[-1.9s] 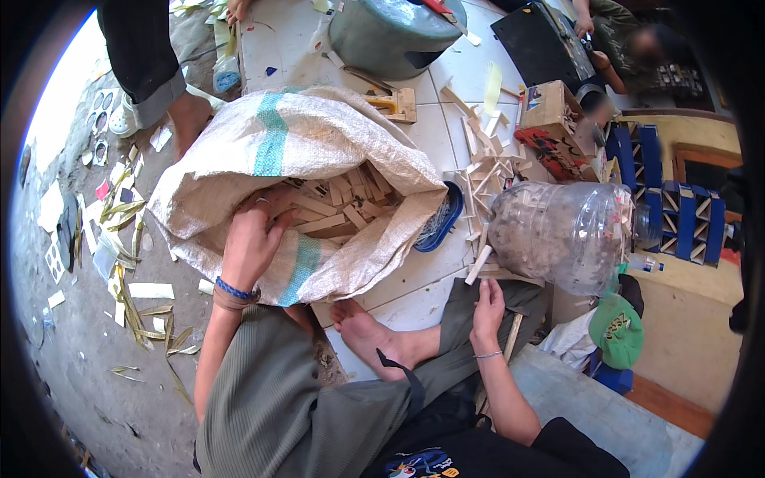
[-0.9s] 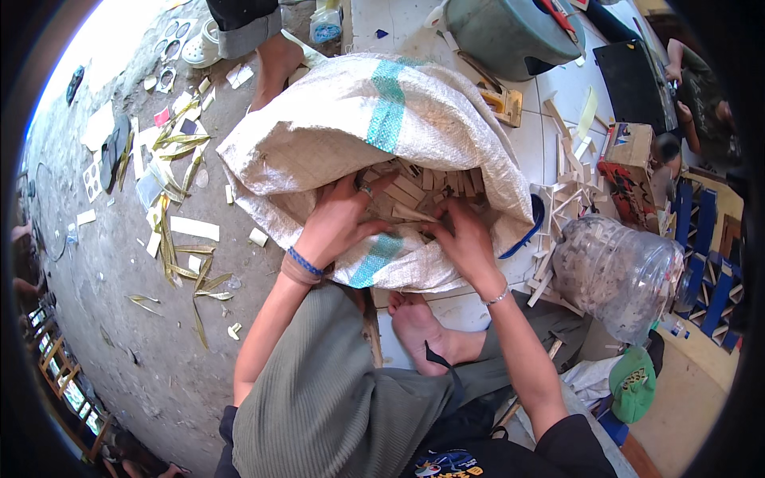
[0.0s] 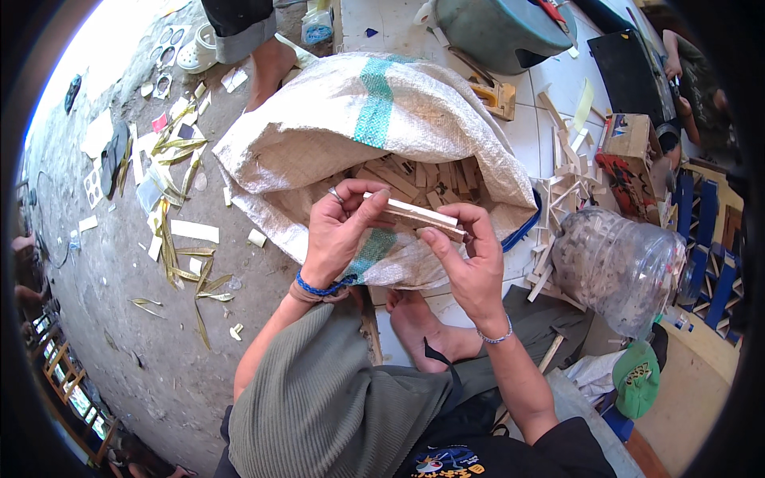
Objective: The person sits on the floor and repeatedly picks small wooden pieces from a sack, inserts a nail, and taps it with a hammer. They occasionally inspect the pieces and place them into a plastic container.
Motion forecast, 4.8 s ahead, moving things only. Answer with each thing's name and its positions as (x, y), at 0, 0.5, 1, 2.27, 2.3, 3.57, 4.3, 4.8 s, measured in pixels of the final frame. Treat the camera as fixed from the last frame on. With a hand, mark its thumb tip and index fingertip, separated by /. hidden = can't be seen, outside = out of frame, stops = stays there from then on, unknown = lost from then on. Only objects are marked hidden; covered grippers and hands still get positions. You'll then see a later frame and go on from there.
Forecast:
white woven sack with teal stripe: (377, 170) (377, 170) (378, 156) (394, 144) (394, 143) (444, 166) stops
short wooden slat: hidden hidden hidden hidden hidden (493, 299) (559, 356) (589, 380)
long thin wooden strip: hidden hidden hidden hidden hidden hidden (499, 418) (539, 430)
left hand: (380, 199)/(382, 188) (379, 194)/(386, 195) (368, 104)/(370, 94) (421, 160)/(430, 143) (424, 158)/(429, 141) (492, 297)/(470, 285) (569, 357)/(543, 349) (598, 377)/(582, 352)
right hand: (426, 236)/(439, 214) (416, 253)/(433, 211) (471, 138)/(473, 129) (459, 160)/(460, 130) (457, 165)/(458, 133) (507, 315)/(513, 297) (533, 374)/(567, 358) (563, 410)/(603, 389)

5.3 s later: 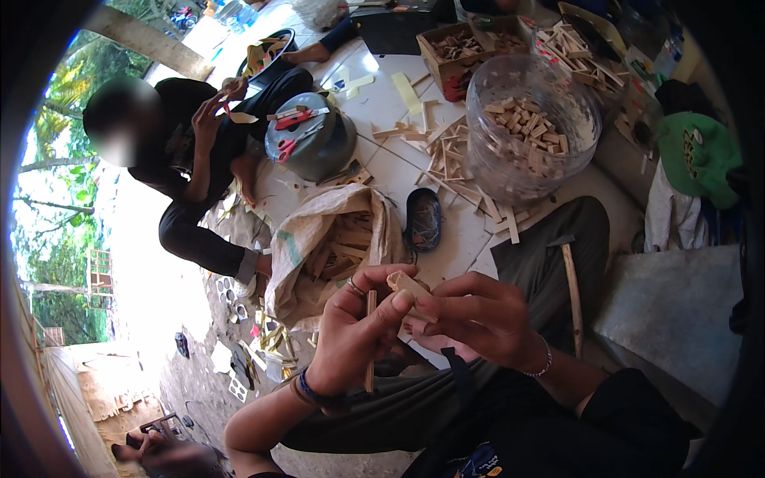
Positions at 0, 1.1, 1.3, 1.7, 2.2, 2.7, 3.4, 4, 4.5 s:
short wooden slat: (411, 294) (420, 307) (420, 307) (415, 301) (404, 287) (413, 282) (461, 262) (453, 277) (453, 277)
long thin wooden strip: (371, 341) (365, 321) (364, 321) (363, 318) (366, 331) (372, 328) hidden hidden hidden
left hand: (402, 294)/(407, 272) (419, 328)/(404, 293) (418, 328)/(405, 294) (414, 317)/(402, 285) (396, 284)/(394, 265) (419, 302)/(405, 261) (427, 319)/(428, 300) (443, 377)/(443, 351) (448, 388)/(447, 358)
right hand: (429, 332)/(417, 302) (430, 327)/(428, 287) (432, 326)/(427, 288) (428, 332)/(425, 286) (422, 329)/(423, 278) (424, 306)/(426, 273) (466, 265)/(467, 258) (469, 259)/(479, 257) (466, 262)/(479, 259)

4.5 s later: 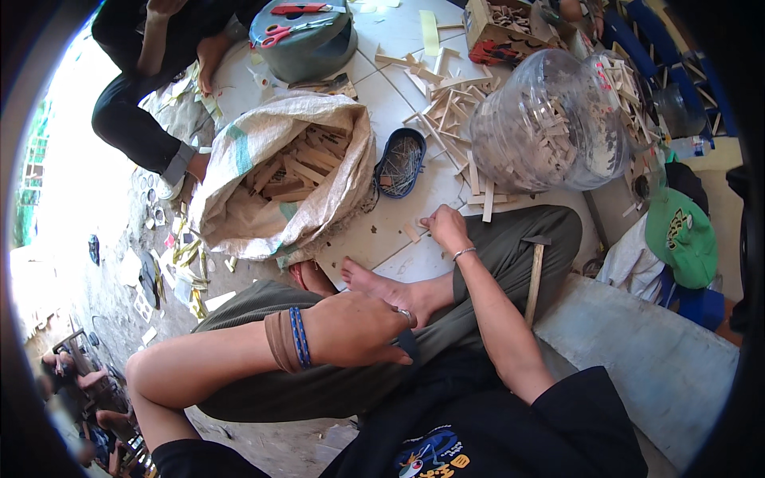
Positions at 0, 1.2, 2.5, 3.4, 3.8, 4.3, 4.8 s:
small flat wooden piece: hidden hidden hidden hidden (315, 153) (457, 237) (460, 217)
left hand: (403, 363)/(400, 326) (392, 325)/(387, 290) (405, 337)/(392, 310) (417, 339)/(417, 310) (379, 313)/(393, 302) (376, 266)/(378, 239) (427, 178)/(426, 171)
right hand: (421, 220)/(434, 222) (423, 224)/(430, 220) (328, 165)/(336, 153) (332, 134)/(331, 125) (331, 152)/(323, 142) (452, 237)/(456, 231) (453, 223)/(450, 213)

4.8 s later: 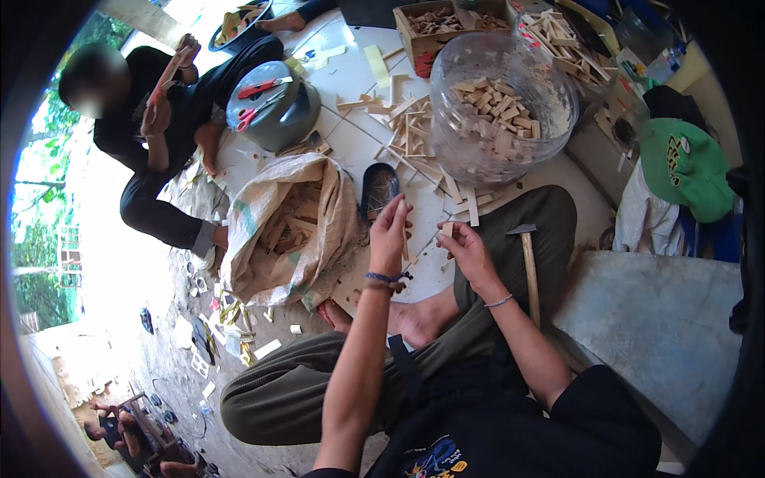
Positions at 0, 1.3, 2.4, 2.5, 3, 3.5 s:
short wooden slat: (405, 251) (433, 231) stops
left hand: (402, 203)/(405, 196) (432, 237)/(424, 225) stops

